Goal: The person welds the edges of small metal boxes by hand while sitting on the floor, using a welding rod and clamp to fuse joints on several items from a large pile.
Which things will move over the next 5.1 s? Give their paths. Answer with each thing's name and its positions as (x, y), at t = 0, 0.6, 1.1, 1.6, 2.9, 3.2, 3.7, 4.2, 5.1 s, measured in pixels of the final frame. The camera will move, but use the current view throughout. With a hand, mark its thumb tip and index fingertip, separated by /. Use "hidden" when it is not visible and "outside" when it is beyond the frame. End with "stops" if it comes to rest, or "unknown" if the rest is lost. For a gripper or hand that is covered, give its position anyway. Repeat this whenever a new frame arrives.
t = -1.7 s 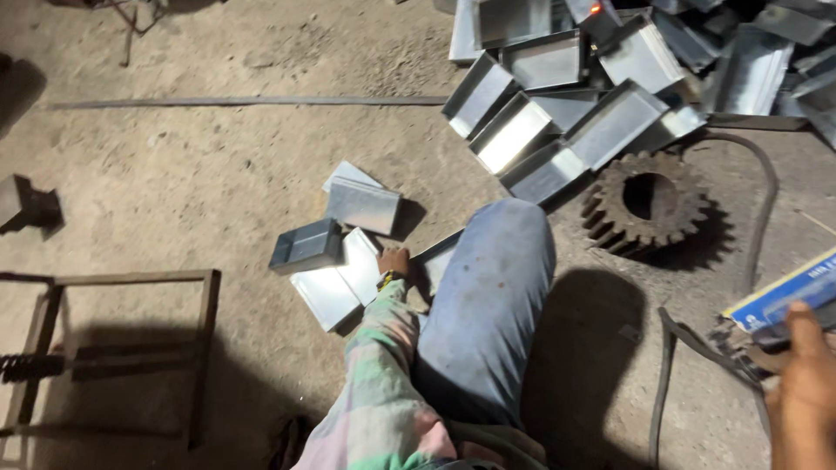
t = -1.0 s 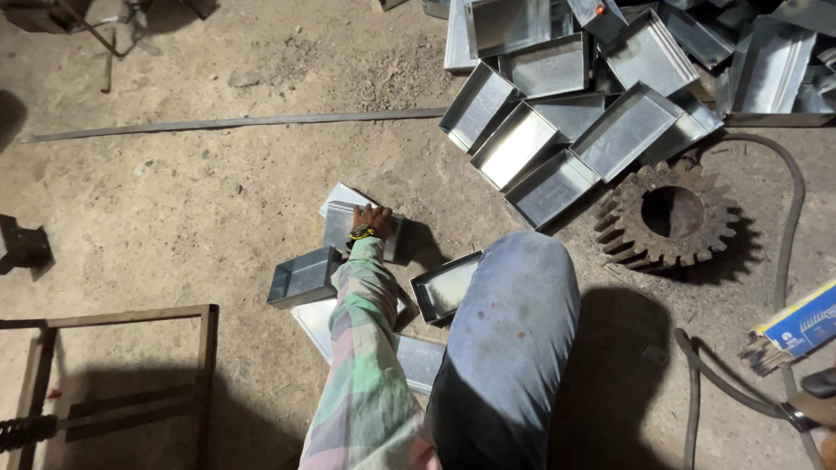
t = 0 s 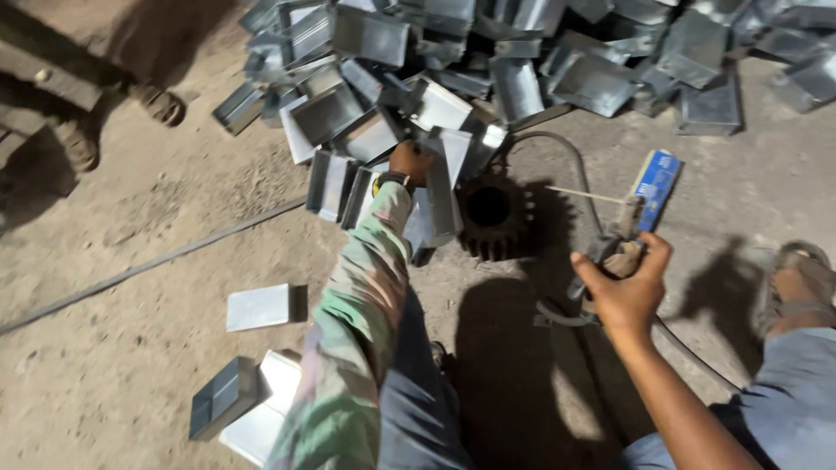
electrode holder with welding rod: (614, 248) (581, 231) (569, 233) (566, 231) (587, 228) (580, 235) (569, 237) (564, 237) (558, 235)
small sheet-metal box: (435, 193) (475, 168) (475, 168) (475, 168) (466, 171) (466, 174) (475, 170) (475, 179) (475, 179)
left hand: (432, 157)/(419, 154) (389, 143)/(372, 152) (352, 146)/(338, 144) (359, 145)/(347, 147) (441, 160)/(424, 166) (460, 151)/(455, 140) (482, 165)/(482, 156) (442, 125)/(440, 120) (428, 112)/(425, 108)
right hand: (577, 255)/(639, 236) (546, 248)/(606, 214) (537, 249)/(592, 213) (534, 248)/(585, 212) (548, 235)/(611, 214) (539, 241)/(598, 224) (530, 248)/(592, 224) (524, 249)/(579, 223) (522, 248)/(574, 226)

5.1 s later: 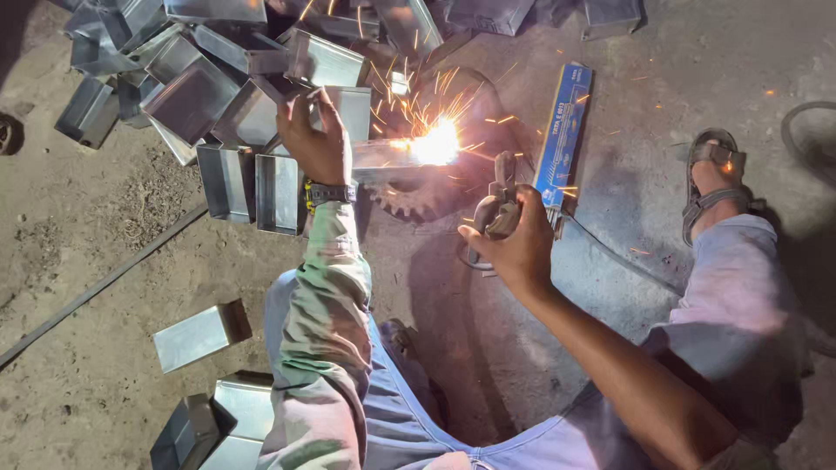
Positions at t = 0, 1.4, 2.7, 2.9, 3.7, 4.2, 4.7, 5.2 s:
electrode holder with welding rod: (499, 206) (523, 194) (513, 195) (510, 196) (523, 191) (524, 198) (514, 207) (511, 206)
small sheet-metal box: (396, 161) (399, 141) (402, 137) (402, 137) (400, 137) (405, 156) stops
left hand: (324, 94)/(319, 89) (394, 150)/(401, 142) (296, 103)/(291, 90) (297, 104)/(294, 92) (381, 137)/(375, 138) (411, 133)/(410, 129) (409, 132)/(407, 125) (328, 88)/(325, 89)
right hand: (465, 228)/(514, 193) (484, 217)/(547, 177) (478, 223)/(524, 180) (476, 224)/(520, 182) (484, 213)/(542, 173) (483, 217)/(543, 177) (476, 228)/(529, 189) (473, 232)/(523, 188)

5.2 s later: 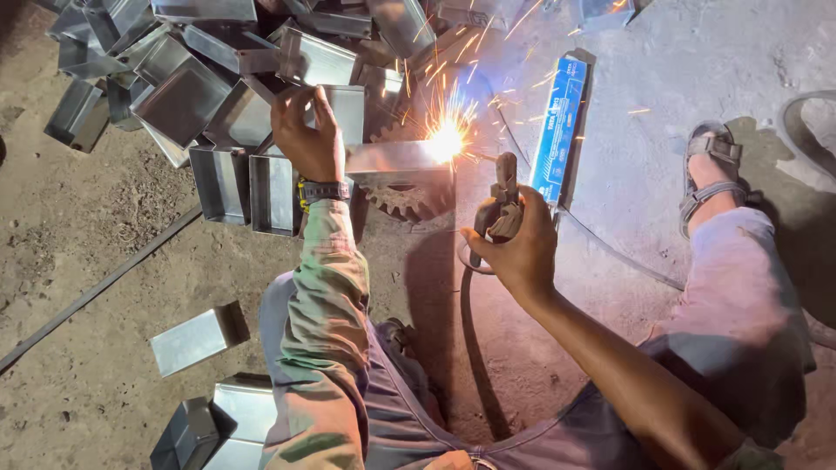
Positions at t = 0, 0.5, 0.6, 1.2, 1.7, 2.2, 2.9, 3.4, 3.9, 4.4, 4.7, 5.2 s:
electrode holder with welding rod: (502, 206) (517, 195) (544, 184) (611, 169) (614, 172) (580, 167) (560, 189) (578, 199) (539, 196) (529, 206) (510, 214) (507, 219)
small sheet-metal box: (397, 162) (397, 162) (397, 162) (431, 190) (288, 81) (292, 110) stops
small sheet-metal box: hidden hidden hidden hidden hidden (315, 354) (323, 332) (271, 279) (375, 148) (414, 168) stops
left hand: (318, 91)/(314, 91) (344, 91)/(335, 89) (369, 110)/(355, 96) (412, 196)/(418, 182) (282, 130)/(251, 72) (310, 367)/(279, 358) (312, 338)/(292, 338) (301, 278)/(304, 284) (371, 132)/(373, 137) (351, 131)/(323, 149) (269, 149)/(253, 153) (270, 145)/(254, 144)
right hand: (465, 233)/(514, 189) (475, 216)/(533, 180) (497, 201)/(565, 168) (567, 186)/(638, 162) (575, 182)/(643, 160) (555, 176)/(609, 148) (544, 195)/(548, 183) (547, 198)/(601, 170) (503, 210)/(559, 181) (493, 224)/(548, 183) (479, 240)/(530, 194) (476, 243)/(524, 200)

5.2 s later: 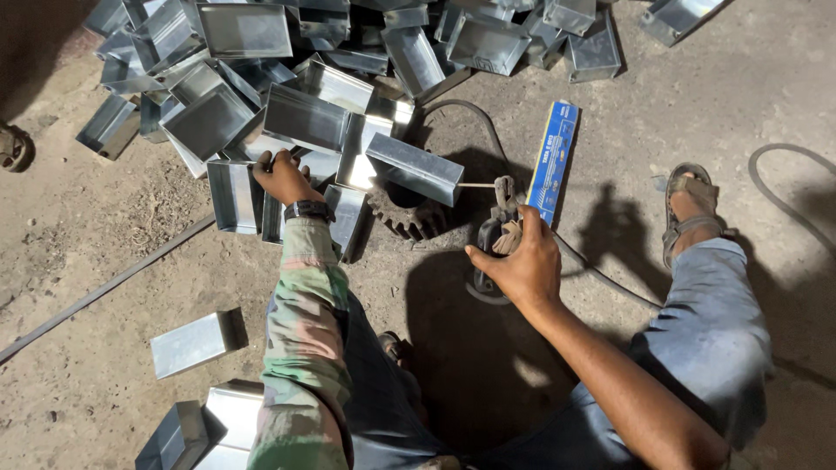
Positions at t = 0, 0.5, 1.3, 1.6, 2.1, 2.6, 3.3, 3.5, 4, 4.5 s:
electrode holder with welding rod: (502, 227) (501, 229) (520, 215) (520, 216) (515, 219) (501, 223) (497, 223) (495, 223) (519, 213) (510, 221)
small sheet-metal box: (414, 168) (414, 168) (413, 169) (417, 168) (402, 185) (404, 185) (404, 185) (404, 185) (409, 186) (408, 200)
left hand: (284, 152)/(269, 151) (290, 154)/(274, 152) (376, 151)/(358, 153) (400, 156)/(384, 155) (424, 167)/(424, 164) (351, 115)/(350, 111) (323, 110)/(322, 107) (329, 111)/(326, 108) (406, 200)/(411, 167) (422, 198)/(411, 171)
right hand: (472, 249)/(518, 210) (471, 253)/(510, 215) (485, 232)/(535, 200) (486, 232)/(538, 198) (484, 235)/(538, 199) (469, 244)/(515, 207) (471, 245)/(507, 211) (468, 245)/(505, 207) (482, 224)/(534, 194) (474, 237)/(529, 203)

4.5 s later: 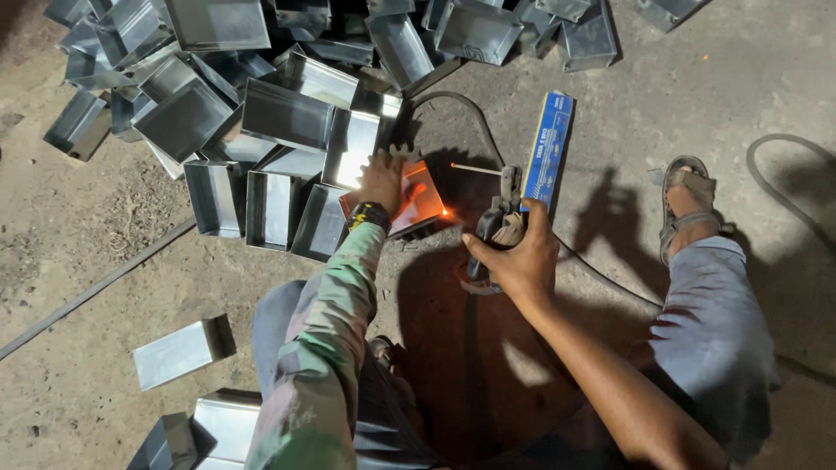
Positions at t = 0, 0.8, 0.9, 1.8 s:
small sheet-metal box: (398, 200) (397, 167) stops
left hand: (413, 197)/(401, 169) (393, 162)/(392, 153) (363, 142)/(361, 128) (296, 120)/(293, 118)
right hand: (467, 236)/(522, 201) (470, 236)/(519, 197) (469, 235)/(517, 196) (462, 236)/(498, 201)

